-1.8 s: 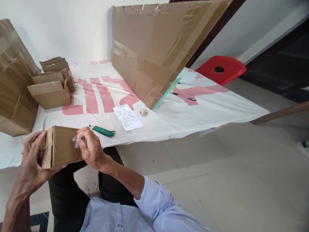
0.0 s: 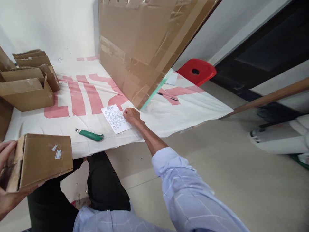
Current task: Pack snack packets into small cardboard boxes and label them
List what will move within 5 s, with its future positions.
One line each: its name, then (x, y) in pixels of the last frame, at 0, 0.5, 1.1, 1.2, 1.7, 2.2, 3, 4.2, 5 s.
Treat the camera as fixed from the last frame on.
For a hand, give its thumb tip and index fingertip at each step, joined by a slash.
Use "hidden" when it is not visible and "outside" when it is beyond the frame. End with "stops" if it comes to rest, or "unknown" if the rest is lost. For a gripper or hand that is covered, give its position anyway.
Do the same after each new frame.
small taped cardboard box: (40, 161) (42, 160) (38, 162) (38, 164) (42, 164) (46, 164) (44, 166) (44, 165) (43, 164)
small blue-bordered label: (58, 154) (58, 156) (53, 160) (53, 161) (58, 161) (62, 161) (60, 164) (61, 163) (59, 161)
small silver blade: hidden hidden (74, 157) (73, 159) (65, 163) (76, 161) (73, 164) (70, 161) (68, 162)
left hand: (36, 177)/(12, 143) (41, 178)/(14, 143) (39, 185)/(10, 150) (39, 186)/(9, 151) (46, 183)/(18, 151) (50, 182)/(24, 149) (48, 184)/(22, 151) (50, 183)/(23, 150) (49, 181)/(20, 152)
right hand: (126, 114)/(124, 116) (126, 115)/(124, 117) (67, 154)/(58, 149) (65, 156)/(55, 150) (63, 162)/(53, 160) (65, 158)/(63, 163) (64, 159)/(60, 164) (63, 157)/(62, 163) (62, 159)/(58, 161)

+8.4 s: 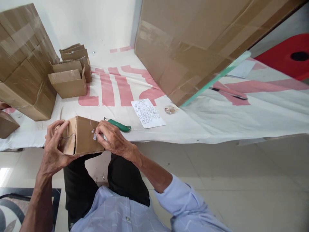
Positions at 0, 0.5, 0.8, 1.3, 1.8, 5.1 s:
right hand: (98, 132)/(99, 139) (99, 132)/(99, 139) (100, 133)/(100, 139) (96, 135)/(93, 136) (98, 135)/(98, 140) (163, 109)/(160, 109)

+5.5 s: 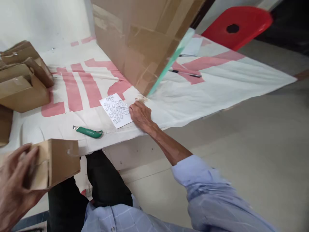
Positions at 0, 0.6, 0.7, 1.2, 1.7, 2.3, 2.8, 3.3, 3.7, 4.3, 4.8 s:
small taped cardboard box: (53, 164) (45, 169) (45, 170) (67, 159) (71, 153) (61, 156) (55, 159) stops
small silver blade: hidden hidden hidden hidden hidden (93, 161) (85, 184) outside outside outside (98, 173)
left hand: (56, 175)/(43, 148) (15, 198)/(1, 170) (22, 194)/(12, 162) (39, 194)/(27, 156) (45, 189)/(30, 156) (46, 180)/(38, 153) (43, 183)/(26, 168) outside outside outside (86, 196)/(85, 182)
right hand: (131, 108)/(129, 112) (128, 112)/(129, 109) (121, 113)/(123, 109) (80, 171)/(85, 134) (84, 167)/(89, 131) (92, 158)/(91, 160) (83, 184)/(84, 174) outside outside outside (98, 170)/(100, 170)

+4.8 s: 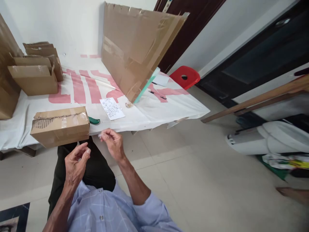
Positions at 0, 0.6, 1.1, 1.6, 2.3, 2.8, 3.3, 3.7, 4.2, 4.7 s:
small taped cardboard box: (61, 127) (61, 127) (61, 127) (66, 130) (82, 133) (71, 137) (74, 143) (73, 144) stops
small silver blade: (100, 136) hidden hidden hidden hidden hidden (75, 141) (75, 139) hidden hidden
small blue-bordered label: hidden hidden hidden hidden (76, 131) (66, 136) (75, 140) (76, 142) (75, 142) (69, 140)
left hand: (90, 150)/(88, 145) (97, 148)/(99, 147) (51, 153)/(45, 154) (55, 149)/(47, 142) (75, 162)/(59, 149) (75, 154)/(56, 140) (81, 153)/(65, 141) stops
right hand: (101, 132)/(101, 136) (115, 118)/(114, 120) (116, 117)/(114, 118) (83, 119)/(85, 111) (105, 126)/(102, 121) (103, 118)/(100, 115) (77, 137)/(70, 139) (79, 140)/(72, 144) (76, 143)/(72, 144) (71, 136)/(75, 140)

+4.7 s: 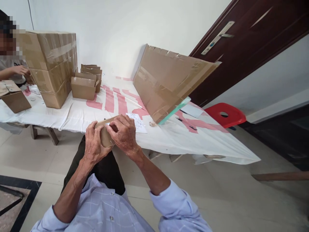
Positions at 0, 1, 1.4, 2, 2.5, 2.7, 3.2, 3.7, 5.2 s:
small taped cardboard box: (107, 131) (102, 122) (103, 121) (104, 124) (107, 128) (106, 129) (107, 130) stops
small blue-bordered label: (106, 127) (99, 121) (101, 120) (101, 123) (107, 128) hidden hidden hidden (110, 131)
left hand: (110, 142)/(104, 127) (104, 136)/(95, 119) (106, 136)/(96, 118) (105, 138)/(96, 121) (107, 142)/(100, 125) (107, 142)/(102, 127) stops
right hand: (108, 124)/(110, 128) (141, 127)/(139, 129) (140, 128)/(138, 129) (146, 126)/(141, 126) (120, 125)/(114, 122) (109, 130)/(105, 127) (110, 130)/(107, 133) (110, 129)/(108, 132) (113, 129)/(107, 129)

